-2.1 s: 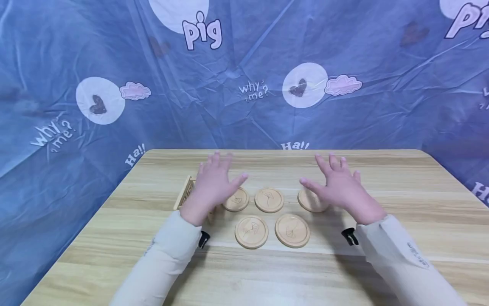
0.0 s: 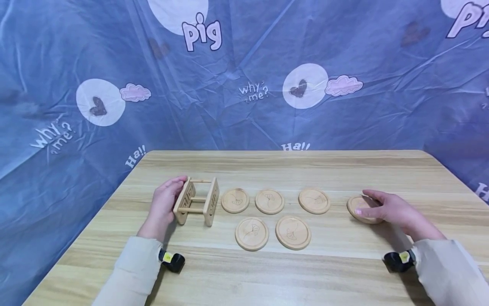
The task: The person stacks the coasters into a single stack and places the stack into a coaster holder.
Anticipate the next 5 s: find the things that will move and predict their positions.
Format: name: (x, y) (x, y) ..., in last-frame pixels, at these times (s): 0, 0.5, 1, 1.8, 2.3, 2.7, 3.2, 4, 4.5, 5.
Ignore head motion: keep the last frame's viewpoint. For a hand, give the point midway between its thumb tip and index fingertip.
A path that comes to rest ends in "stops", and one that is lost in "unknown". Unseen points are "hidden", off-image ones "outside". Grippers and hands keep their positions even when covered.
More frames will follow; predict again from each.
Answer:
round wooden coaster: (365, 209) (365, 209) (364, 208) (361, 207) (348, 206) (332, 207) (316, 212) (296, 225) (292, 230) (292, 230)
right hand: (367, 202) (368, 207) (368, 208) (366, 207) (353, 206) (335, 209) (319, 213) (298, 228) (294, 233) (294, 233)

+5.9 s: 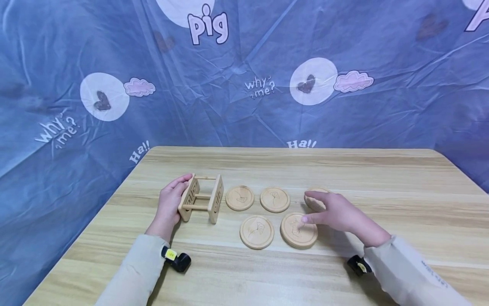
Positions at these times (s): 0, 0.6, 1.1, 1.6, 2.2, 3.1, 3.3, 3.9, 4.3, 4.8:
round wooden coaster: (317, 200) (317, 200) (320, 199) (320, 199) (320, 199) (320, 200) (319, 200) (313, 203) (307, 209) (300, 222)
right hand: (308, 207) (318, 197) (318, 198) (319, 199) (321, 201) (321, 204) (321, 203) (316, 206) (308, 212) (301, 227)

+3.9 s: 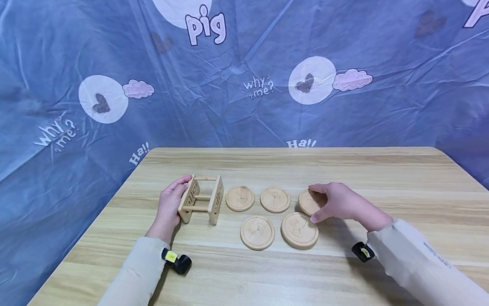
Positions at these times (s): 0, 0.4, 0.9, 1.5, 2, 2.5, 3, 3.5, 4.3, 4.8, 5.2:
round wooden coaster: (313, 202) (307, 208) (300, 222) stops
right hand: (316, 205) (308, 211) (302, 227) (300, 232) (301, 232) (300, 227) (303, 204) (297, 193) (283, 196) (276, 199) (274, 203)

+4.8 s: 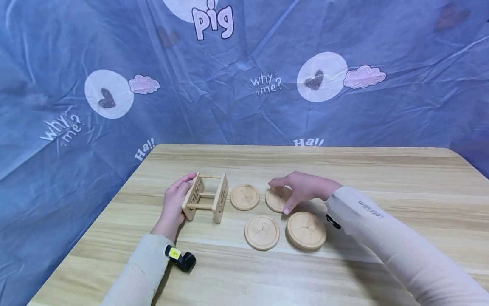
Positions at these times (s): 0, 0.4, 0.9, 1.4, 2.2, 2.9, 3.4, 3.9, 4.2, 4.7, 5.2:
round wooden coaster: (280, 199) (280, 199) (279, 200) (279, 200) (283, 199) (295, 209) (305, 221) (306, 226) (306, 228) (306, 228) (308, 224)
right hand: (282, 200) (280, 203) (281, 204) (281, 204) (284, 202) (297, 213) (307, 225) unknown

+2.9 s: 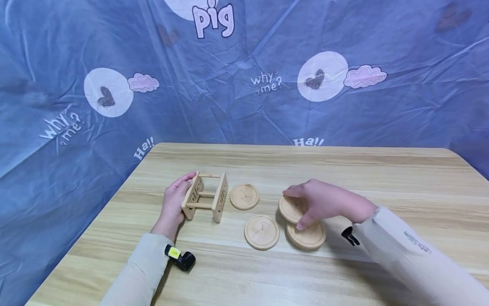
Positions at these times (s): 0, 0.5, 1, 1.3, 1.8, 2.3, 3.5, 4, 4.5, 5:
round wooden coaster: (295, 208) (305, 221) (306, 225) (306, 228) (306, 228) (308, 224) stops
right hand: (297, 212) (307, 224) unknown

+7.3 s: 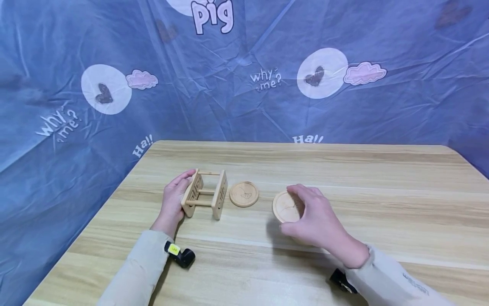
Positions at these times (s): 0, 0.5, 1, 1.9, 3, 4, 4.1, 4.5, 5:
round wooden coaster: (289, 207) (301, 216) (304, 220) (305, 221) (295, 227) (295, 227) (295, 227) hidden hidden
right hand: (291, 209) (303, 217) (306, 222) (307, 223) (279, 202) (248, 189) (247, 187) (241, 184) (238, 187)

